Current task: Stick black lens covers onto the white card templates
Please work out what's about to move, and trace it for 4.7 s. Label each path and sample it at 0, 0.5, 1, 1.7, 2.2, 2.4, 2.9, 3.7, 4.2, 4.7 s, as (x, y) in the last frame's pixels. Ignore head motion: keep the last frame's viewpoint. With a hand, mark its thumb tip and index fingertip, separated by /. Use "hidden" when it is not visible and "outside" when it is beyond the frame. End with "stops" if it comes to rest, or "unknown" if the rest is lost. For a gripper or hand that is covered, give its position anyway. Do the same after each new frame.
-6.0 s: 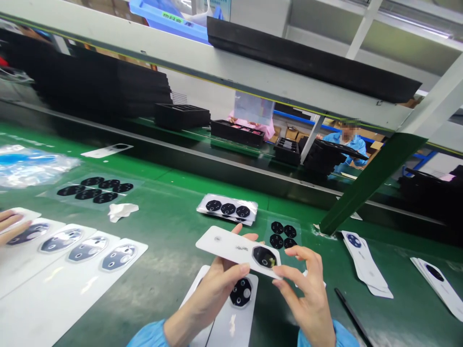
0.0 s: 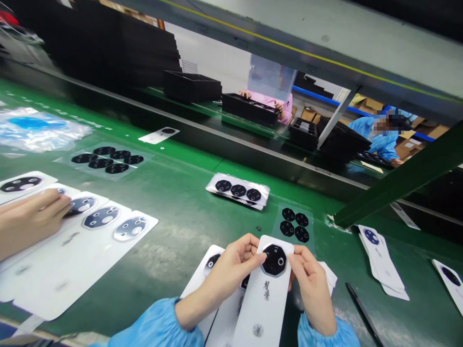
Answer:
white card template with black lens cover: (265, 293) (263, 299) (259, 303) (259, 307) (259, 303) (259, 300) (256, 300) (263, 296) stops
left hand: (272, 253)/(265, 254) (270, 251)/(255, 261) (273, 255)/(258, 262) (271, 256)/(260, 265) (270, 250)/(262, 259) (269, 248)/(264, 256) (269, 247)/(266, 257) (271, 252)/(271, 246) (274, 271)/(269, 242) (271, 269)/(269, 240)
right hand: (288, 252)/(283, 254) (284, 256)/(284, 266) (279, 258)/(284, 274) (276, 258)/(275, 271) (277, 264)/(272, 261) (277, 269)/(272, 258) (275, 273)/(270, 259) (281, 258)/(275, 252) stops

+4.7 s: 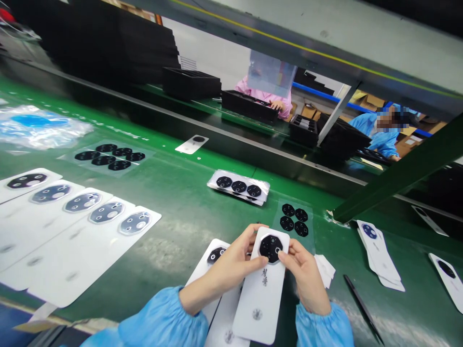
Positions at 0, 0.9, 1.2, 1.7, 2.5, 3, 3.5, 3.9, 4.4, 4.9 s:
white card template with black lens cover: (263, 283) (258, 282) (258, 282) (257, 284) (254, 293) (253, 297) (266, 281) (268, 274) (267, 280) (268, 276)
left hand: (271, 260)/(269, 234) (269, 247)/(268, 252) (270, 249)/(271, 255) (272, 245)/(265, 253) (274, 246)/(255, 258) (274, 246)/(258, 259) (274, 246)/(266, 250) (272, 245)/(261, 248) (274, 251)/(263, 249) (273, 252)/(263, 250)
right hand: (279, 250)/(275, 245) (282, 250)/(278, 254) (282, 248)/(281, 257) (279, 248)/(276, 253) (277, 250)/(280, 261) (277, 249)/(281, 262) (286, 245)/(287, 254) (287, 245)/(282, 245) (280, 250)/(282, 254) (281, 246)/(280, 249)

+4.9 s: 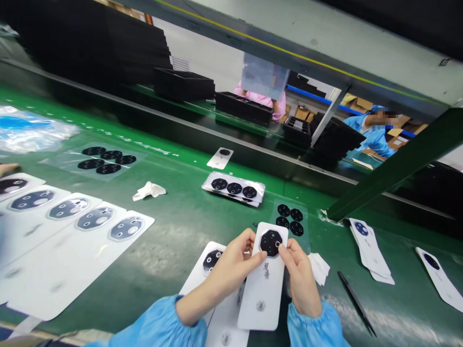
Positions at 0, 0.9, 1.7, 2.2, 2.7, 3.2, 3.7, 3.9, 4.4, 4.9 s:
white card template with black lens cover: (265, 276) (268, 283) (308, 257) (353, 257) (328, 228) stops
white card template: (227, 316) (227, 316) (227, 316) (236, 312) (243, 316) (261, 288) (257, 275) (256, 273) (255, 269) (255, 266)
left hand: (269, 252)/(259, 251) (271, 250)/(264, 250) (263, 248)/(260, 244) (236, 287)/(253, 253) (246, 288)/(256, 260) (269, 267)/(266, 244) (267, 262)/(264, 238) stops
right hand: (277, 246)/(276, 249) (286, 244)/(275, 245) (310, 249)/(306, 240) (358, 254)/(359, 252) (271, 273)/(270, 255) (291, 245)/(287, 233) (298, 235)/(297, 224) (298, 235)/(298, 223) (299, 234)/(299, 223) (302, 232)/(299, 226)

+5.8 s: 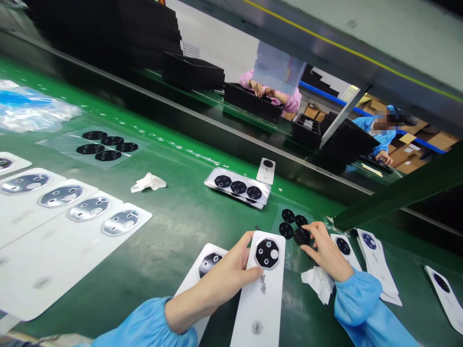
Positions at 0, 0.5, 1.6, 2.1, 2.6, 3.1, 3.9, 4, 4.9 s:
white card template: (262, 289) (261, 290) (264, 293) (264, 293) (265, 292) (264, 291) (270, 300) stops
black round lens cover: (302, 236) (303, 238) (312, 246) (313, 244) (312, 244) (311, 245) (278, 268) stops
left hand: (270, 273)/(266, 246) (269, 275)/(268, 244) (264, 270)/(272, 250) (264, 269)/(271, 246) (264, 267)/(270, 245) (263, 270)/(270, 243) (269, 280)/(276, 245) stops
right hand: (305, 244)/(301, 229) (305, 245)/(301, 231) (313, 253)/(311, 238) (313, 251)/(313, 236) (313, 251)/(312, 237) (312, 252)/(312, 237) (283, 281)/(280, 257) stops

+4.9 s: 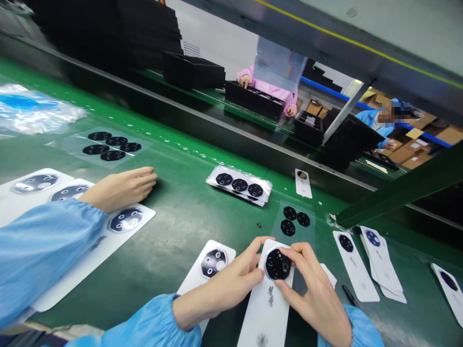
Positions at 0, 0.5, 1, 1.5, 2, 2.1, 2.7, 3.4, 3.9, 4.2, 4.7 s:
white card template: (269, 297) (268, 298) (263, 301) (255, 302) (254, 303) (254, 303) (254, 296) (256, 302) (252, 298) (258, 306) (249, 306)
black round lens cover: (278, 264) (278, 265) (276, 269) (274, 271) (274, 272) (274, 272) (272, 264) (273, 266) (271, 267) (273, 273) (262, 271)
left hand: (269, 274)/(276, 243) (267, 276)/(277, 243) (273, 258)/(278, 245) (271, 258)/(277, 243) (271, 261)/(277, 245) (271, 260)/(277, 245) (272, 251)/(274, 237) (284, 281)/(278, 242) (277, 279)/(274, 235) (282, 283)/(275, 250) (270, 250)/(254, 261)
right hand: (283, 278)/(278, 254) (284, 277)/(277, 253) (281, 280)/(276, 257) (275, 284)/(277, 262) (273, 287)/(278, 261) (271, 288)/(278, 260) (293, 253)/(288, 269) (291, 260)/(290, 273) (280, 266)/(284, 270) (281, 256)/(287, 272) (287, 259)/(272, 267)

